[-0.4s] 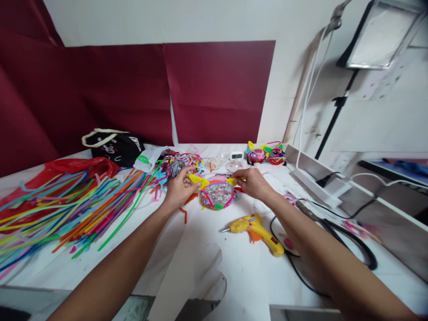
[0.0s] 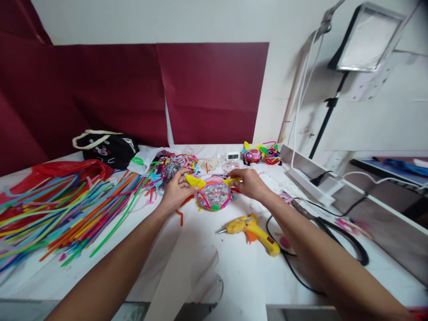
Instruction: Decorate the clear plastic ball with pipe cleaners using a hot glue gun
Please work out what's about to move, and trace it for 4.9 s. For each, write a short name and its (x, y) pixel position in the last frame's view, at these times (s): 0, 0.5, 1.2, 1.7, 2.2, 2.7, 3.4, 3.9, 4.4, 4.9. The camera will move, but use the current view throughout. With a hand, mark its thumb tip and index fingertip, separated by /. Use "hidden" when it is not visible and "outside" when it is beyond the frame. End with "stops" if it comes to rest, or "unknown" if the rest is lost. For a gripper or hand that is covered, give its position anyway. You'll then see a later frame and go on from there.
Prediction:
left hand: (199, 188)/(191, 172) (200, 189)/(191, 173) (199, 188)/(191, 174) (197, 186)/(191, 174) (197, 185)/(192, 174) (198, 186)/(193, 174) (211, 203)/(202, 178) (212, 200)/(203, 181) (213, 200)/(204, 179) (213, 199)/(206, 178)
right hand: (233, 183)/(226, 177) (234, 183)/(229, 173) (235, 186)/(232, 172) (232, 183)/(229, 178) (231, 183)/(227, 181) (206, 181)/(207, 180) (207, 182)/(204, 183) (202, 183)/(203, 177) unknown

